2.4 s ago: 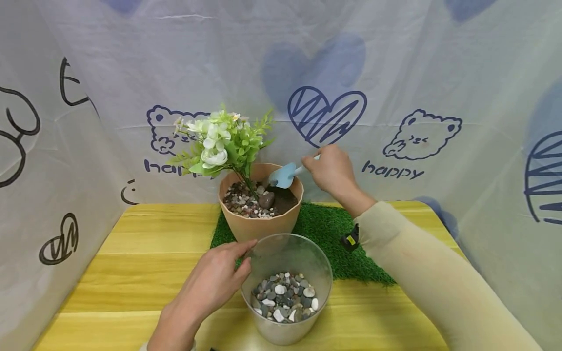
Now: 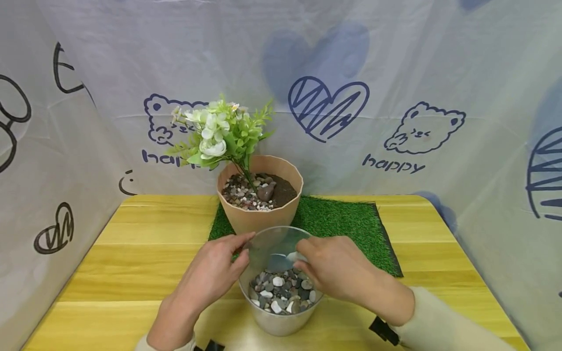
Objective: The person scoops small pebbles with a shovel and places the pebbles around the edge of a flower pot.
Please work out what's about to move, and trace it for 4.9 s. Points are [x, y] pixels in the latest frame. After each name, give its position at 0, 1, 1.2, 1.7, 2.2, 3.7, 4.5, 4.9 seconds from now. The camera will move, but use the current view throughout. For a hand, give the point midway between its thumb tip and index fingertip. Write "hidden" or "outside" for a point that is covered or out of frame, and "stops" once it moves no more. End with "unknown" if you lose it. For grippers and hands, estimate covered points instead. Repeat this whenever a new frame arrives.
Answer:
light blue garden shovel: [285, 259] [291, 269] [292, 275] [292, 279] [298, 277] [299, 286] [296, 289] [294, 287]
right hand: [298, 259] [304, 267] [303, 272] [302, 269] [299, 265] [302, 266] stops

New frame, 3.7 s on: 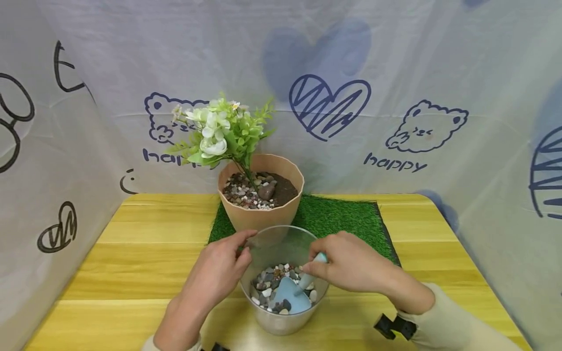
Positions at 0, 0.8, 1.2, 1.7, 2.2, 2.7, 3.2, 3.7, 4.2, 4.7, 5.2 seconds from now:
light blue garden shovel: [300, 286] [297, 288] [295, 287] [298, 285] [300, 281] [302, 278] [304, 274] [320, 253] [326, 182] [308, 160] [302, 160]
scoop of small pebbles: hidden hidden hidden hidden [270, 299] [268, 295] [265, 290] [280, 263] [285, 185] [279, 164] [278, 166]
right hand: [303, 265] [307, 263] [306, 264] [309, 262] [316, 256] [323, 254] [325, 251] [346, 233] [350, 171] [322, 151] [315, 153]

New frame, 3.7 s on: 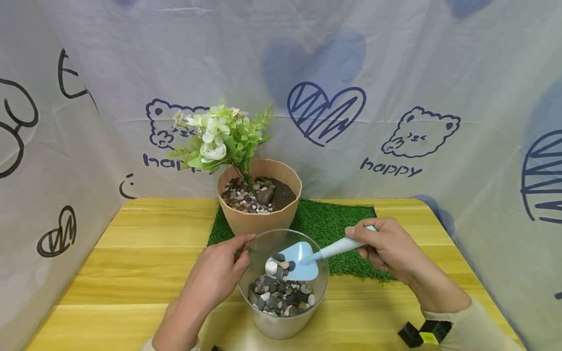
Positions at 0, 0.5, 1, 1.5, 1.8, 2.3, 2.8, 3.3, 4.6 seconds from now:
light blue garden shovel: [318, 255] [323, 185] [306, 165] [299, 164] [299, 164] [303, 164] [315, 174] [308, 224] [287, 270]
scoop of small pebbles: [278, 265] [283, 188] [277, 168] [277, 170] [266, 180] hidden hidden hidden hidden
right hand: [343, 235] [346, 175] [319, 155] [312, 157] [313, 157] [312, 157] [330, 166] [327, 214] [296, 263]

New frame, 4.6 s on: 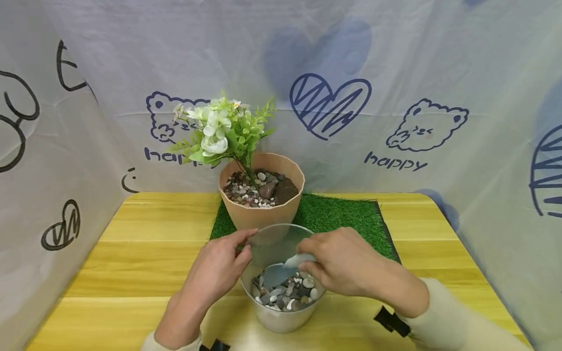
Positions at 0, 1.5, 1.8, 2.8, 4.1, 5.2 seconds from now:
light blue garden shovel: [290, 266] [298, 278] [298, 281] [298, 282] [301, 281] [301, 274]
right hand: [298, 258] [304, 265] [302, 263] [308, 257] [317, 253] [321, 251]

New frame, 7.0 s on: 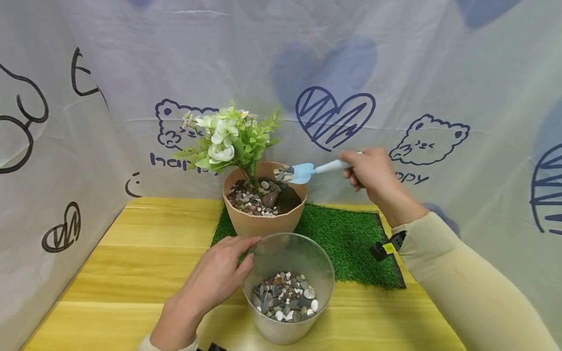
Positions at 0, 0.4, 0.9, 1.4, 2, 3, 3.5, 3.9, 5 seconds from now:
light blue garden shovel: [317, 170] [318, 168] [317, 167] [313, 165] [318, 168] [305, 264] [295, 276] [284, 268] [295, 281]
right hand: [334, 160] [330, 161] [329, 160] [324, 160] [332, 164] [313, 254] [299, 265] [293, 262] [303, 268]

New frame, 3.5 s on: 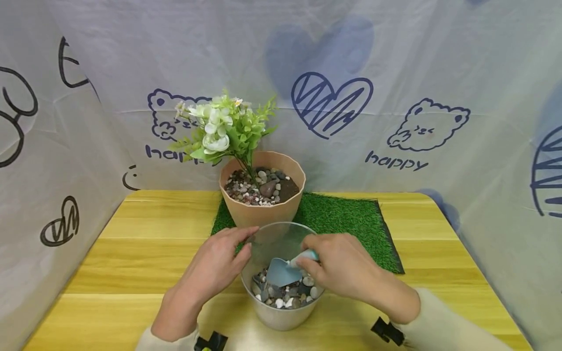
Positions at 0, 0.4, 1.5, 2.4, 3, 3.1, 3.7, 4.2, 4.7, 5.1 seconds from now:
light blue garden shovel: [292, 265] [282, 258] [293, 270] [286, 269] [290, 276] [287, 277] [292, 282] [294, 279] [300, 278] [302, 278]
right hand: [297, 255] [290, 252] [300, 258] [292, 256] [297, 256] [297, 259] [301, 260] [307, 255] [318, 252] [322, 251]

